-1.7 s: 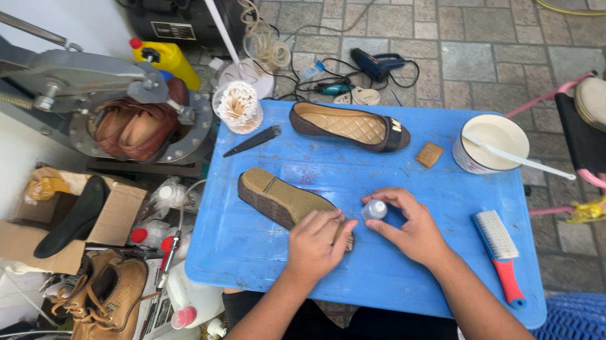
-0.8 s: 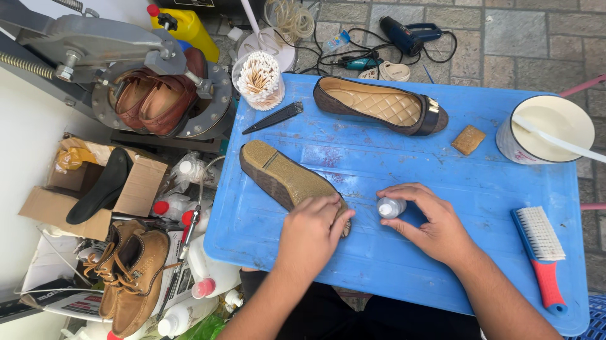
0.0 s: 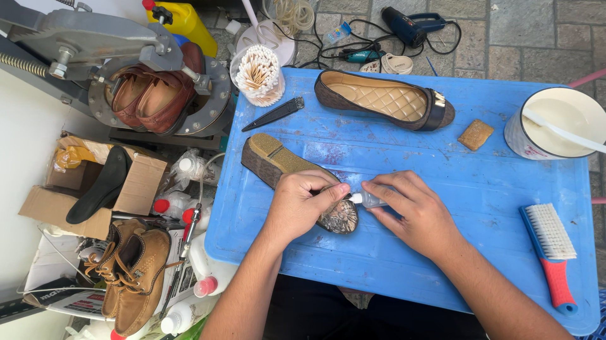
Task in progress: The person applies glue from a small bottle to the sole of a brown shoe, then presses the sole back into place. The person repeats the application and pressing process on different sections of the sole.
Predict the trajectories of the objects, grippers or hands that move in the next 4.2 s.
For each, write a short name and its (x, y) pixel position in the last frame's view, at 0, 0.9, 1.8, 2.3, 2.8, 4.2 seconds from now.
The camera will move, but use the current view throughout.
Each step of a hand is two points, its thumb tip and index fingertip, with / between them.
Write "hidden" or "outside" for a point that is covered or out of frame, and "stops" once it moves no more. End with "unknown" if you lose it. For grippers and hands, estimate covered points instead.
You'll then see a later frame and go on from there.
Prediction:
small clear glue bottle: (371, 198) (366, 206) (364, 205) (384, 210) (401, 206) (368, 198)
left hand: (347, 188)/(344, 193) (349, 181)/(346, 187) (352, 176)/(348, 187) (371, 199)/(352, 194) (362, 217)/(345, 201) (347, 173)/(339, 190)
right hand: (371, 211)/(365, 185) (371, 220)/(357, 195) (370, 218)/(353, 194) (381, 221)/(377, 196) (396, 222)/(392, 196) (377, 209)/(364, 186)

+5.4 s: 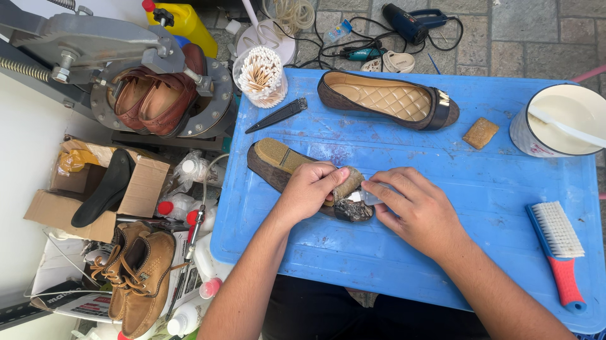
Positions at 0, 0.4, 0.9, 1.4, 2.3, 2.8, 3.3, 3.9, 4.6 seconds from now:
small clear glue bottle: (370, 196) (372, 196) (404, 195) (409, 195) (370, 201) (365, 201) (370, 197) stops
left hand: (347, 171)/(341, 190) (345, 170)/(341, 190) (375, 208)/(359, 188) (365, 185)/(357, 184) (338, 192)/(340, 191) (338, 192)/(341, 194) (335, 190)/(339, 190) (332, 188)/(338, 192) (328, 187)/(335, 192)
right hand: (379, 209)/(365, 183) (381, 207)/(366, 182) (399, 210)/(399, 182) (403, 210)/(401, 180) (377, 211)/(370, 189) stops

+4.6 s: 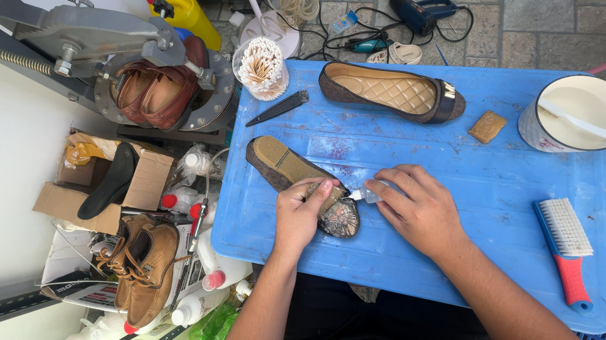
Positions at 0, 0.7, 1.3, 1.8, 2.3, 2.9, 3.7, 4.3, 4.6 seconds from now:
brown shoe with loose tan sole: (302, 184) (303, 183) (300, 177) (302, 180) (306, 181) (306, 180) (308, 179) (307, 174) (311, 171)
small clear glue bottle: (370, 194) (372, 190) (373, 216) (388, 221) (367, 206) (359, 201) (362, 199) (407, 180) (408, 182)
left hand: (329, 183)/(336, 188) (325, 180)/(334, 182) (360, 218)/(351, 195) (356, 203)/(332, 201) (346, 186)/(323, 203) (344, 183)/(325, 199) (341, 181)/(323, 197) (360, 186)/(338, 192) (361, 174)/(338, 183)
right hand: (380, 203)/(368, 182) (380, 199)/(371, 180) (380, 223)/(371, 202) (388, 232)/(387, 208) (375, 217)/(363, 193) (369, 212)/(356, 189) (372, 208)/(358, 186) (399, 195)/(415, 169) (399, 228)/(386, 226)

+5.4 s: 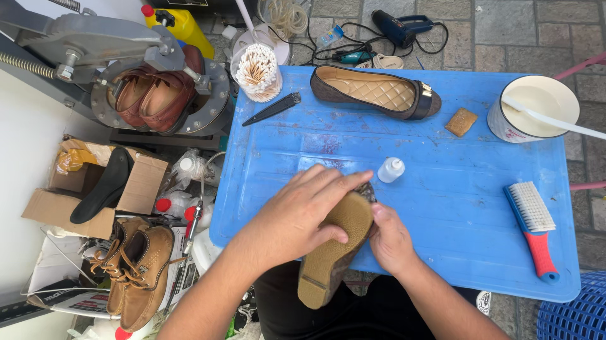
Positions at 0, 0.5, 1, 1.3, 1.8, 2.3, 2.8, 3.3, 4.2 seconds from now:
brown shoe with loose tan sole: (336, 244) (332, 242) (333, 242) (312, 228) (309, 201) (308, 197) stops
small clear glue bottle: (390, 170) (390, 170) (390, 170) (390, 170) (390, 170) (390, 170) (390, 170) (387, 167) (367, 184)
left hand: (345, 245)/(370, 173) (342, 233)/(335, 232) (347, 242)/(336, 220) (361, 210)/(345, 198) (367, 218)/(346, 169) (331, 185)/(342, 176) (339, 184)/(337, 179) (332, 188)/(334, 184) (326, 186)/(330, 190)
right hand: (379, 206)/(351, 199) (361, 208)/(340, 210) (366, 200)/(347, 207) (371, 215)/(345, 207) (369, 218)/(343, 196) (368, 202)/(353, 181) (372, 207)/(371, 194) (375, 181)/(382, 154) (374, 193)/(361, 172)

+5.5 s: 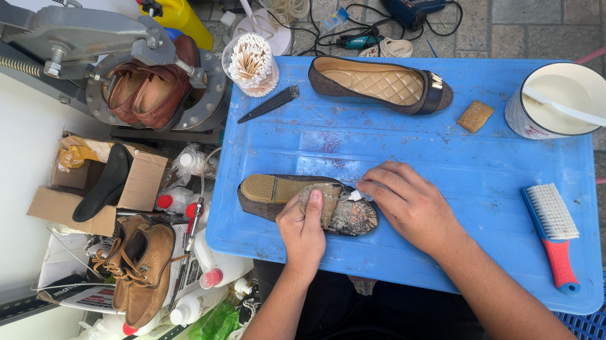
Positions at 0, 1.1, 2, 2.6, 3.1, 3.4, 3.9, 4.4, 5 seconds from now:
small clear glue bottle: (366, 194) (367, 183) (359, 208) (356, 211) (356, 213) (357, 213) (367, 209) (373, 207) (362, 207)
left hand: (316, 192)/(324, 204) (310, 191)/(326, 200) (315, 184)/(328, 189) (315, 182)/(329, 188) (315, 181)/(328, 188) (314, 179)/(330, 187) (313, 178)/(328, 188) (311, 177)/(327, 186) (307, 179)/(324, 185)
right hand: (374, 200)/(362, 183) (376, 191)/(362, 173) (375, 222)/(355, 199) (370, 227)/(349, 202) (371, 225)/(351, 204) (373, 226)/(352, 204) (372, 218)/(363, 198) (368, 216)/(368, 194) (368, 219)/(357, 195)

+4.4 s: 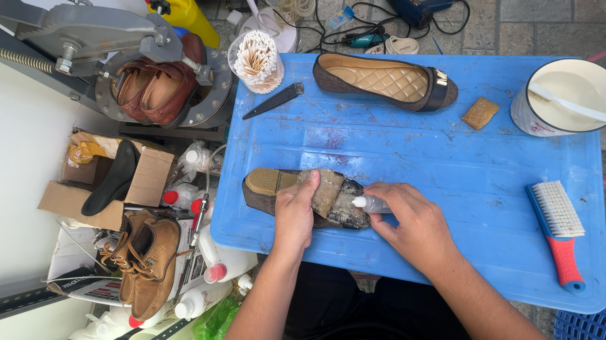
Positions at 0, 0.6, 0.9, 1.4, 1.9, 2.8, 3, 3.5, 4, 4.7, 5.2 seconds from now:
brown shoe with loose tan sole: (310, 197) (309, 197) (309, 197) (309, 197) (309, 197) (312, 201) (314, 201) (314, 213) (310, 214) (312, 206) (311, 204)
small clear glue bottle: (374, 203) (363, 203) (359, 203) (359, 196) (357, 206) (402, 178) (413, 174) (412, 174) (412, 174) (412, 174) (376, 194)
left hand: (313, 173)/(329, 182) (309, 174)/(326, 181) (307, 174)/(324, 178) (304, 172)/(321, 175) (302, 173)/(319, 175) (359, 192)/(347, 170) (383, 195)/(373, 184) (312, 192)/(348, 198) (264, 165)/(301, 184) (273, 171)/(309, 182) (271, 171)/(308, 180)
right hand: (370, 212)/(369, 190) (369, 215)/(358, 190) (368, 217)/(354, 193) (367, 217)/(359, 185) (368, 217)/(353, 195) (394, 193)/(405, 167) (406, 189)/(424, 158) (362, 222)/(350, 207) (358, 223)/(342, 207) (398, 195)/(419, 158) (368, 212)/(370, 176)

